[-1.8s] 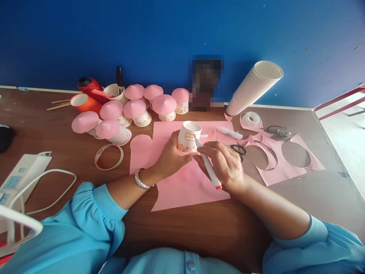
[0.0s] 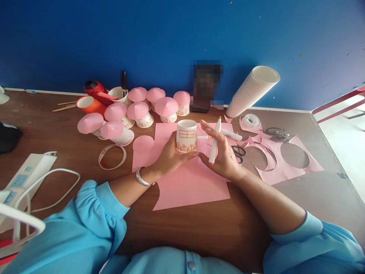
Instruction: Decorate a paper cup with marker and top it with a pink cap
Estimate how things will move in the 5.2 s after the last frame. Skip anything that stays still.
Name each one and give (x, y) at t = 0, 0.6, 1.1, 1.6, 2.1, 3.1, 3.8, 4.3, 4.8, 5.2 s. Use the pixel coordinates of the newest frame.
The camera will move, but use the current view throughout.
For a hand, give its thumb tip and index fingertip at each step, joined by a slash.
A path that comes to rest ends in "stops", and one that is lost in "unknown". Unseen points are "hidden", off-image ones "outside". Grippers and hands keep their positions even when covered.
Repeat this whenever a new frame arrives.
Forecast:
white paper cup with red drawings: (186, 136) (193, 140) (192, 140) (192, 141) (192, 142) (191, 141) (188, 140) (189, 140) (187, 139) (183, 132)
white marker with red end: (215, 142) (218, 138) (216, 139) (214, 139) (214, 140) (210, 138) (224, 141) (234, 145) (218, 147) (211, 151)
left hand: (200, 152)/(191, 136) (201, 159)/(194, 132) (201, 155)/(195, 132) (201, 157)/(197, 134) (203, 159)/(201, 134) (202, 158)/(198, 135) (200, 157)/(192, 134) (201, 158)/(193, 137) (199, 153)/(191, 134) (198, 146)/(183, 126)
right hand: (198, 152)/(204, 130) (196, 154)/(208, 129) (194, 153)/(206, 127) (194, 154)/(206, 126) (195, 154)/(204, 127) (197, 149)/(202, 125) (214, 140)/(211, 127) (224, 136)/(219, 129) (208, 148)/(205, 141) (206, 153)/(198, 147)

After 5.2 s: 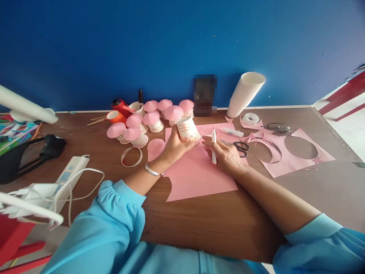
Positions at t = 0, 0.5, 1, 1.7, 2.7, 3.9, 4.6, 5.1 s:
white paper cup with red drawings: (188, 131) (180, 137) (172, 138) (186, 152) (192, 159) stops
white marker with red end: (214, 146) (214, 147) (215, 146) (219, 149) (212, 154) (219, 176) (219, 179) (220, 176)
left hand: (201, 141)/(188, 126) (192, 150)/(183, 133) (183, 150)/(171, 129) (188, 171)/(185, 135) (197, 179)/(191, 144) stops
right hand: (210, 148)/(203, 144) (208, 149)/(204, 144) (208, 150)/(204, 145) (199, 166)/(205, 138) (198, 169)/(199, 144) (206, 171)/(204, 167) stops

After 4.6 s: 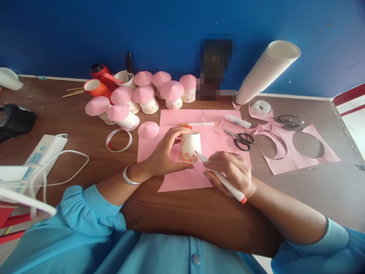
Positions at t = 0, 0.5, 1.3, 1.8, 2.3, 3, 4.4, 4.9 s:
white paper cup with red drawings: (190, 148) (190, 148) (188, 143) stops
white marker with red end: (222, 178) (223, 174) (234, 149) (233, 140) (235, 135) (232, 140) stops
left hand: (194, 171)/(192, 131) (193, 171)/(192, 132) (192, 166)/(188, 129) (189, 164)/(184, 126) (188, 164)/(182, 125) (190, 165)/(188, 127) stops
right hand: (207, 167)/(204, 165) (208, 168)/(205, 165) (220, 146)/(218, 149) (225, 134)/(223, 144) (233, 127)/(218, 123) (220, 135)/(218, 140) stops

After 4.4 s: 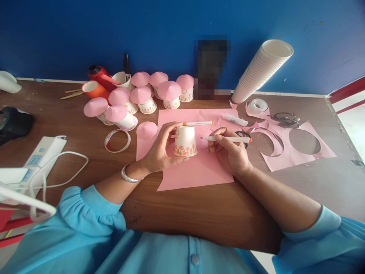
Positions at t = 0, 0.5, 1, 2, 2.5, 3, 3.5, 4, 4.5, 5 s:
white paper cup with red drawings: (185, 142) (185, 142) (182, 137) (185, 145) (175, 137) (176, 134) (184, 139) (186, 138) (168, 120) (164, 115)
white marker with red end: (227, 139) (227, 139) (227, 138) (227, 140) (226, 140) (226, 140) (214, 146) (214, 145) (213, 145) (211, 146)
left hand: (189, 161)/(184, 126) (189, 161)/(184, 126) (190, 154)/(180, 122) (184, 159)/(187, 127) (186, 152)/(173, 117) (184, 149)/(179, 123) (194, 155)/(191, 132) (193, 160)/(189, 130) (180, 136)/(168, 115) (173, 128)/(160, 110)
right hand: (215, 135)/(215, 140) (215, 135)/(215, 139) (216, 133)/(214, 135) (212, 136)/(213, 132) (211, 137)/(211, 133) (207, 142)/(210, 133) (193, 155)/(197, 142) (196, 151)/(198, 143) (198, 149)/(198, 143) (198, 151)/(197, 144)

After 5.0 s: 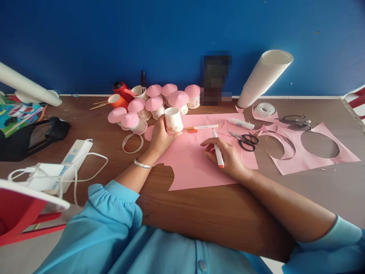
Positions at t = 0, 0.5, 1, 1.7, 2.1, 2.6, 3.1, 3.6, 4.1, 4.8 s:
white paper cup with red drawings: (173, 120) (173, 125) (173, 125) (173, 124) (181, 136) (187, 138) (189, 139) (189, 138) (189, 139) (192, 141)
white marker with red end: (217, 148) (217, 148) (217, 148) (219, 149) (231, 150) (226, 150) (230, 148) (230, 153) (224, 162) (223, 164)
left hand: (181, 132)/(171, 116) (182, 132)/(172, 115) (180, 134)/(168, 112) (175, 128)/(171, 117) (178, 133)/(185, 128) (189, 147)/(193, 130) (192, 152)/(193, 132) (194, 152)/(194, 133) (195, 154)/(194, 134) (198, 157)/(196, 133)
right hand: (206, 153)/(204, 147) (206, 153)/(204, 148) (205, 153)/(204, 148) (206, 149)/(203, 145) (220, 149)/(210, 137) (216, 149)/(208, 143) (217, 145)/(215, 143) (216, 153)/(213, 147) (210, 162)/(207, 152) (206, 163)/(205, 154)

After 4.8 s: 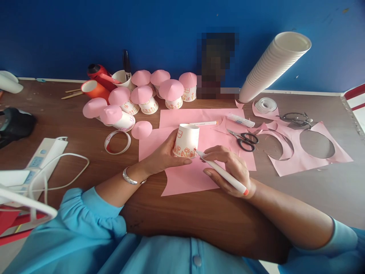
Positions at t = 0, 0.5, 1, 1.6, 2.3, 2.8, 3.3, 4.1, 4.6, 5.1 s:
white paper cup with red drawings: (186, 142) (188, 142) (186, 141) (178, 133) (187, 144) (186, 144) (170, 122) (161, 121) (154, 113) (153, 113)
white marker with red end: (223, 173) (221, 174) (221, 174) (223, 166) (222, 173) (226, 163) (219, 162) (214, 163) (212, 163) (211, 163)
left hand: (194, 161)/(192, 131) (195, 162)/(193, 131) (191, 160)/(191, 133) (170, 146)/(187, 133) (192, 162)/(193, 131) (194, 164)/(192, 128) (178, 135)/(162, 106) (160, 123)/(156, 106) (152, 115)/(146, 101) (148, 115)/(147, 114)
right hand: (204, 170)/(203, 161) (203, 172)/(200, 163) (204, 171)/(202, 161) (207, 165)/(205, 152) (206, 177)/(199, 162) (211, 164)/(203, 152) (205, 158)/(200, 153) (201, 161)/(196, 156) stops

